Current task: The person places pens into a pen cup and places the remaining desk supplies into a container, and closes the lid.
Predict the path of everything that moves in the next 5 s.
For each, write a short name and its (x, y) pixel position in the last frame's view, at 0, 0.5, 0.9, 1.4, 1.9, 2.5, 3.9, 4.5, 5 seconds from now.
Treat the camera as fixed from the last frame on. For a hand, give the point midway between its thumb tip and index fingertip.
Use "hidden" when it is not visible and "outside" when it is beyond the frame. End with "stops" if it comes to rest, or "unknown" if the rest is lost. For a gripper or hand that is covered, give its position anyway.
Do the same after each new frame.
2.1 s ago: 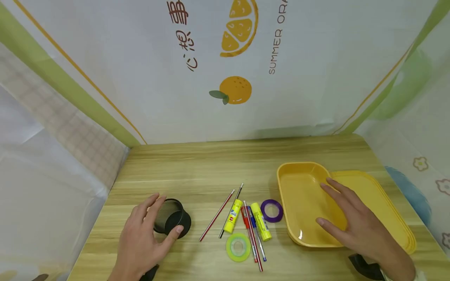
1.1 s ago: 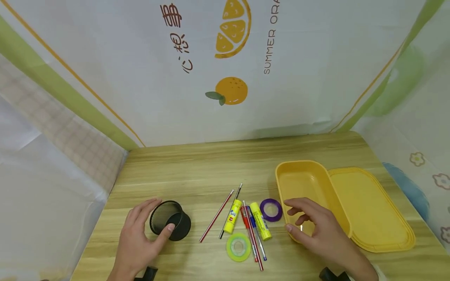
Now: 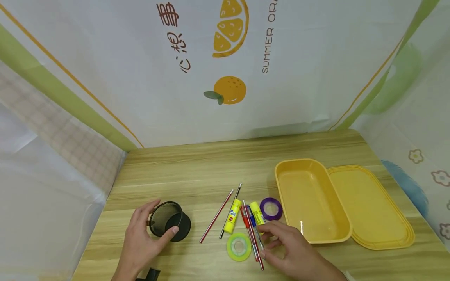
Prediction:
blue pen: (256, 232) (256, 232) (255, 231) (255, 231) (256, 232) (256, 233) (258, 226) (250, 219) (239, 212)
right hand: (254, 243) (251, 248) (252, 251) (254, 252) (254, 250) (254, 248) (253, 240) (244, 225) (234, 218)

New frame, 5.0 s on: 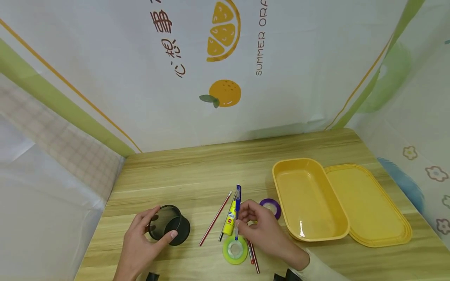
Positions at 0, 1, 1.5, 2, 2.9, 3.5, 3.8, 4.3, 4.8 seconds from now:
blue pen: (238, 213) (209, 199) (197, 193) (183, 197) (177, 210) (171, 216) stops
right hand: (232, 220) (203, 202) (190, 194) (177, 200) (171, 209) (175, 209) (181, 204) (198, 195) (216, 198)

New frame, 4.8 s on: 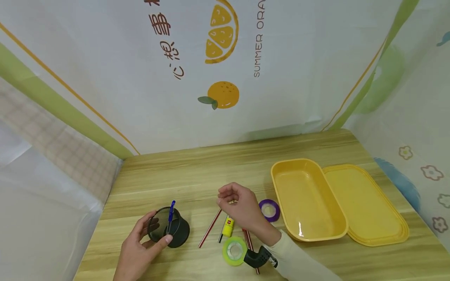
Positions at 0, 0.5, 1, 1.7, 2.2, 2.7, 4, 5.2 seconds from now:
right hand: (215, 199) (229, 207) (235, 219) (238, 229) (238, 236) (238, 239) (242, 241) (245, 233)

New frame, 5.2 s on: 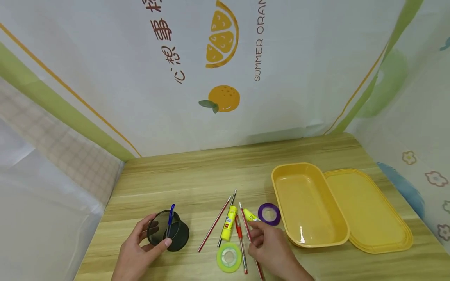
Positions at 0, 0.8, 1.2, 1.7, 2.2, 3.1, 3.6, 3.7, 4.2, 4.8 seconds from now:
red striped pencil: (251, 241) (243, 221) (233, 215) (220, 206) (203, 196) (183, 200) (179, 209) (179, 209) (179, 213) (177, 218)
right hand: (245, 238) (238, 221) (228, 214) (215, 207) (198, 198) (177, 204) (174, 209) (174, 210) (174, 213) (178, 210)

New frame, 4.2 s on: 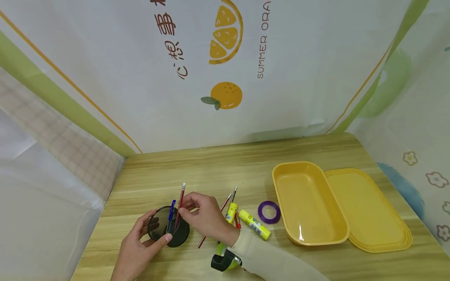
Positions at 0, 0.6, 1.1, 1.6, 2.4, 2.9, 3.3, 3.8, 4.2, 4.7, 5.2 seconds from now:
red striped pencil: (203, 240) (203, 240) (203, 240) (203, 240) (203, 240) (213, 217) (212, 215) (209, 212) (203, 210) stops
right hand: (175, 209) (179, 206) (186, 204) (196, 204) (198, 216) (197, 215) (197, 213) (196, 211) (198, 204) (202, 197) (201, 201)

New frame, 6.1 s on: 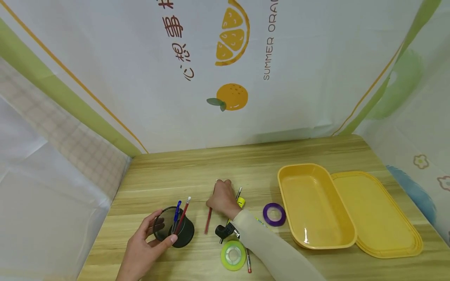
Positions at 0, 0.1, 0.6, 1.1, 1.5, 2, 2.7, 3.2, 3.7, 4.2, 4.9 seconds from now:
red striped pencil: (211, 208) (211, 208) (209, 207) (208, 206) (207, 205) (206, 202) (193, 200) (186, 204) (183, 209) (182, 210) (181, 213)
right hand: (209, 200) (208, 200) (206, 192) (203, 190) (201, 189) (200, 189) (191, 187) (184, 194) (180, 203) (178, 209) (180, 214)

